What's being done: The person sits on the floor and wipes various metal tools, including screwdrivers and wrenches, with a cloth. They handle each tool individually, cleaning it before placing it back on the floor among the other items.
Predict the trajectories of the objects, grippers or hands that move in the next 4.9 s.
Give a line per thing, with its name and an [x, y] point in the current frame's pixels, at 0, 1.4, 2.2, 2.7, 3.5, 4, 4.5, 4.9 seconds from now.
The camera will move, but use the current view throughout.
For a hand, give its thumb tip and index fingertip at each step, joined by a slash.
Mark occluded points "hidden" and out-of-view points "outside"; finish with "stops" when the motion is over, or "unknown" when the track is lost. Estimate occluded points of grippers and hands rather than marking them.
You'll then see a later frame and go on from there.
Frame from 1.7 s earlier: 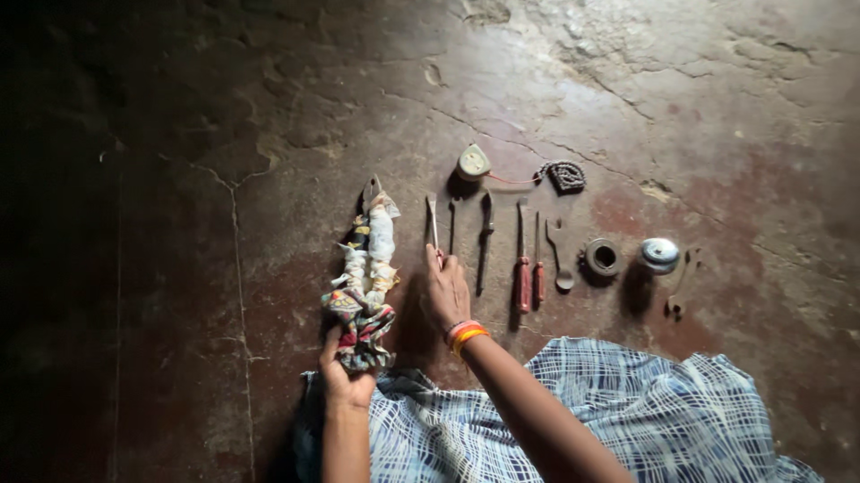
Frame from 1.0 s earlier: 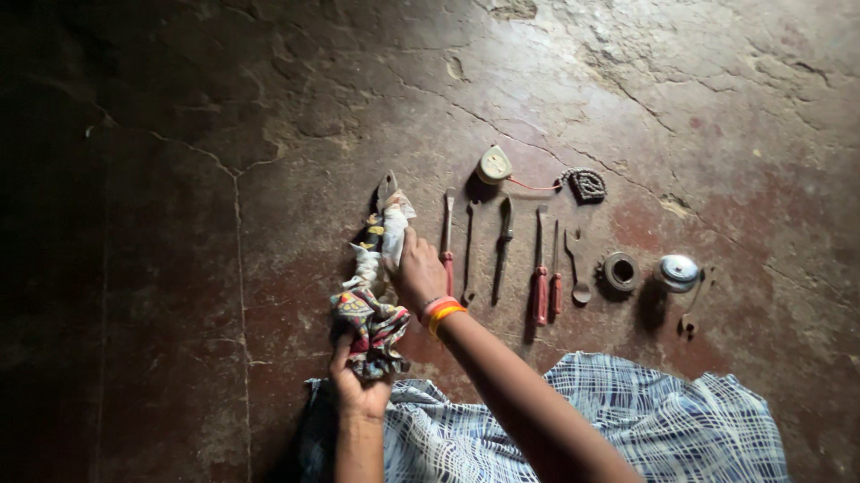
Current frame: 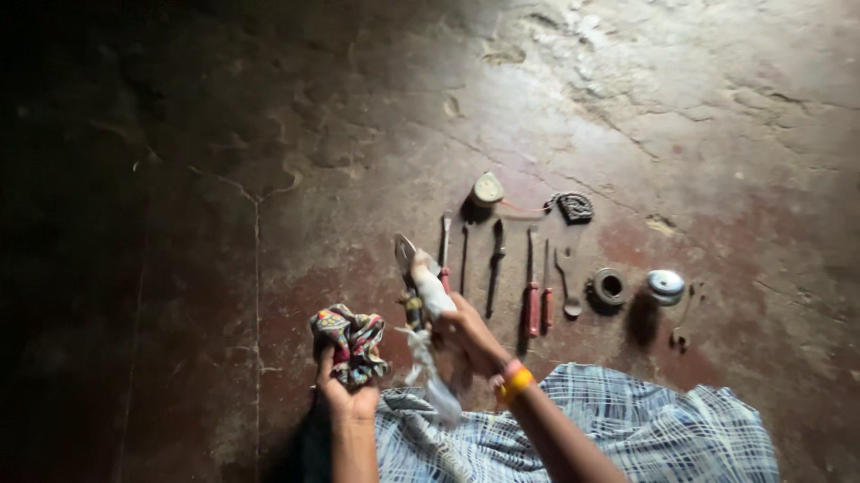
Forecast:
colorful patterned cloth: [351, 343] outside outside outside [548, 477] outside [682, 373] [669, 456]
pliers with white-wrapped handles: [425, 306] [605, 450] [604, 451] [591, 445] [565, 394] [541, 364] [539, 378] [585, 402]
left hand: [328, 345]/[336, 329] outside/[545, 453] outside/[509, 438] outside/[513, 439] [549, 463]/[554, 412] [559, 476]/[552, 414] [652, 422]/[713, 378] [643, 482]/[711, 450]
right hand: [439, 320]/[432, 303] [623, 480]/[605, 441] [645, 474]/[620, 443] [630, 468]/[600, 439] [586, 428]/[573, 405] [567, 411]/[552, 382] [567, 416]/[547, 390] [611, 454]/[582, 395]

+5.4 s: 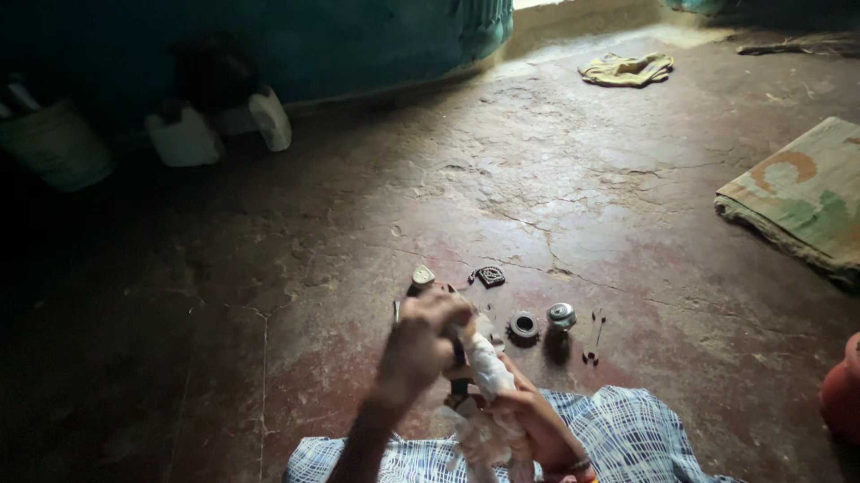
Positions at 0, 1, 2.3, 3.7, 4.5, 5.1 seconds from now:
colorful patterned cloth: [454, 317] [477, 348] [340, 268] [369, 290] [347, 362] [321, 374]
pliers with white-wrapped handles: [476, 370] [501, 368] [496, 370] [506, 376] [472, 375] [387, 340]
left hand: [450, 335]/[468, 308] [462, 356]/[485, 329] [340, 271]/[325, 242] [360, 300]/[375, 279] [335, 358]/[337, 341] [305, 378]/[307, 362]
right hand: [499, 404]/[475, 350] [516, 370]/[483, 356] [512, 358]/[466, 351] [528, 378]/[481, 373] [478, 369]/[452, 359] [387, 332]/[394, 315]

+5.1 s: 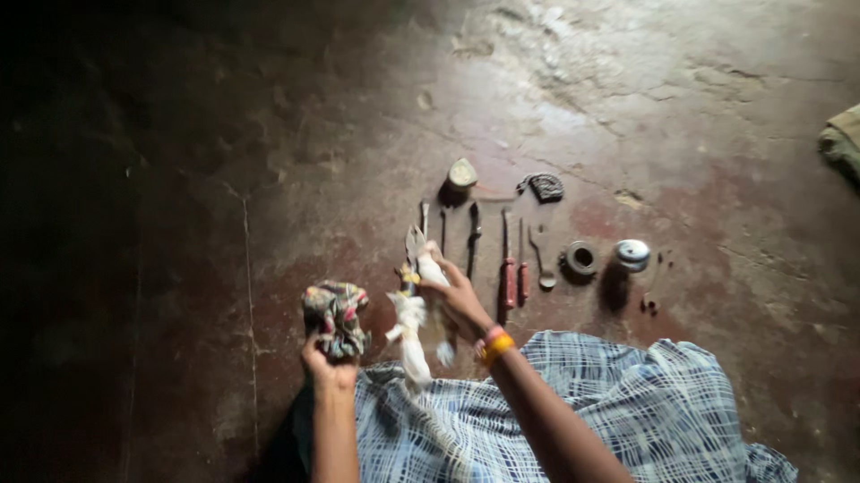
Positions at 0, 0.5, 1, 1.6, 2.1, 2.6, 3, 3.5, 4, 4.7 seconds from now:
colorful patterned cloth: [337, 319] [349, 299] [349, 299] [351, 287] [353, 290] [371, 324] [573, 323] [610, 391] [565, 377] [647, 407]
pliers with white-wrapped handles: [421, 290] [395, 249] [383, 277] stops
yellow and cream tape measure: [462, 173] [462, 173] [462, 173] [468, 157] [469, 154] [577, 295] [607, 364] [613, 382] [630, 376] [622, 375]
left hand: [319, 325]/[318, 304] [329, 307]/[330, 287] [326, 303]/[330, 282] [327, 294]/[332, 272] [331, 293]/[336, 275] [352, 320]/[360, 305] [561, 351]/[577, 307] [602, 421]/[635, 385] [546, 393]/[586, 355] [636, 427]/[668, 409]
right hand: [425, 284]/[429, 258] [393, 250]/[406, 224] [418, 230]/[424, 209] [465, 187]/[459, 150] [457, 169]/[465, 140] [609, 278]/[572, 267] [647, 343]/[604, 337] [661, 365]/[608, 350] [672, 366]/[619, 352] [662, 365]/[620, 355]

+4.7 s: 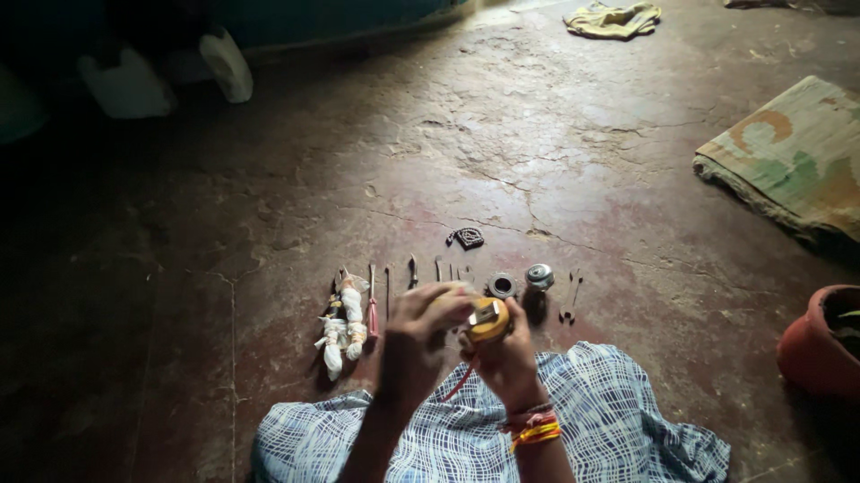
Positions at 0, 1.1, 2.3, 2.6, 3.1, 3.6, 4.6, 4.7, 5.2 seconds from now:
colorful patterned cloth: [454, 306] [426, 316] [469, 361] [456, 309] [461, 351] [468, 352] [461, 291] [478, 303] [481, 306]
yellow and cream tape measure: [486, 319] [473, 329] [480, 322] [473, 335] [479, 315] [487, 311] [484, 313] [487, 313] [492, 320]
left hand: [454, 324]/[463, 302] [411, 335]/[432, 304] [464, 370]/[484, 361] [451, 327]/[468, 302] [454, 378]/[479, 353] [459, 375]/[482, 352] [452, 316]/[465, 279] [468, 317]/[479, 285] [468, 330]/[486, 302]
right hand: [508, 304]/[475, 299] [492, 305]/[456, 295] [491, 312]/[482, 295] [484, 315]/[466, 299] [498, 310]/[480, 304] [506, 310]/[495, 302] [511, 309]/[497, 290] [508, 311]/[491, 295] [513, 309]/[492, 298]

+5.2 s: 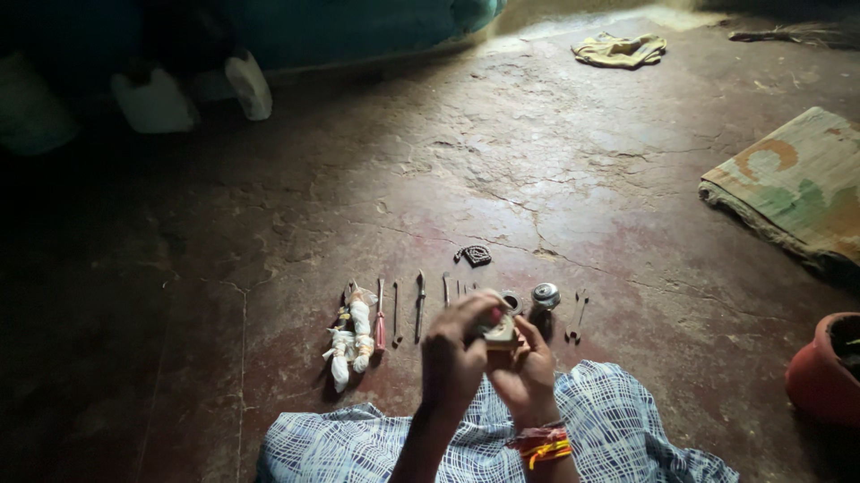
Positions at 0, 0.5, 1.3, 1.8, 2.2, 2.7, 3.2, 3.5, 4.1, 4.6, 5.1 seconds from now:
colorful patterned cloth: [488, 315] [511, 377] [473, 338] [476, 388] [489, 351] [466, 376] [477, 368] [410, 360] [344, 370] [357, 373] [361, 376]
yellow and cream tape measure: [499, 330] [491, 334] [494, 331] [506, 332] [508, 359] [518, 357] [513, 364] [487, 370] [467, 323] [436, 238] [407, 233]
left hand: [474, 338]/[493, 311] [493, 382]/[514, 360] [464, 359]/[482, 337] [462, 397]/[480, 371] [485, 351]/[497, 327] [451, 392]/[473, 368] [463, 374]/[481, 356] [402, 354]/[403, 325] [327, 347]/[329, 339] [325, 335]/[337, 331] [326, 327]/[338, 320]
right hand: [519, 320]/[499, 308] [513, 324]/[495, 313] [516, 322]/[485, 313] [526, 319]/[508, 312] [515, 325]/[486, 317] [534, 332]/[514, 313] [527, 336]/[507, 328] [495, 342]/[482, 339] [439, 320]/[457, 306] [417, 243]/[426, 212] [394, 233]/[394, 209]

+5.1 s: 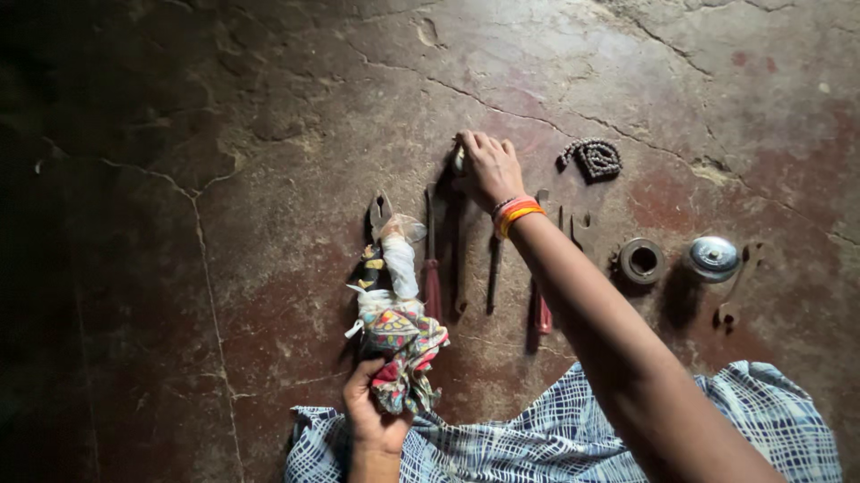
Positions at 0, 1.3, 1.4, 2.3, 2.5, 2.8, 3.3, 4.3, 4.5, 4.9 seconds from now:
colorful patterned cloth: [400, 353] [300, 280] [306, 301] stops
yellow and cream tape measure: [462, 158] [458, 194] stops
dark curved metal lever: [493, 263] [496, 264] [496, 278] [626, 412] [622, 413] [674, 468] [644, 444] [675, 442] [677, 450] outside
left hand: [378, 360]/[391, 343] [362, 300]/[319, 264] [391, 302]/[361, 273] outside/[629, 477] [624, 478]/[638, 481] outside outside outside outside outside
right hand: [458, 179]/[462, 139] [498, 273]/[506, 249] [499, 284]/[505, 260] [673, 476]/[644, 451] outside/[650, 466] outside outside outside outside outside

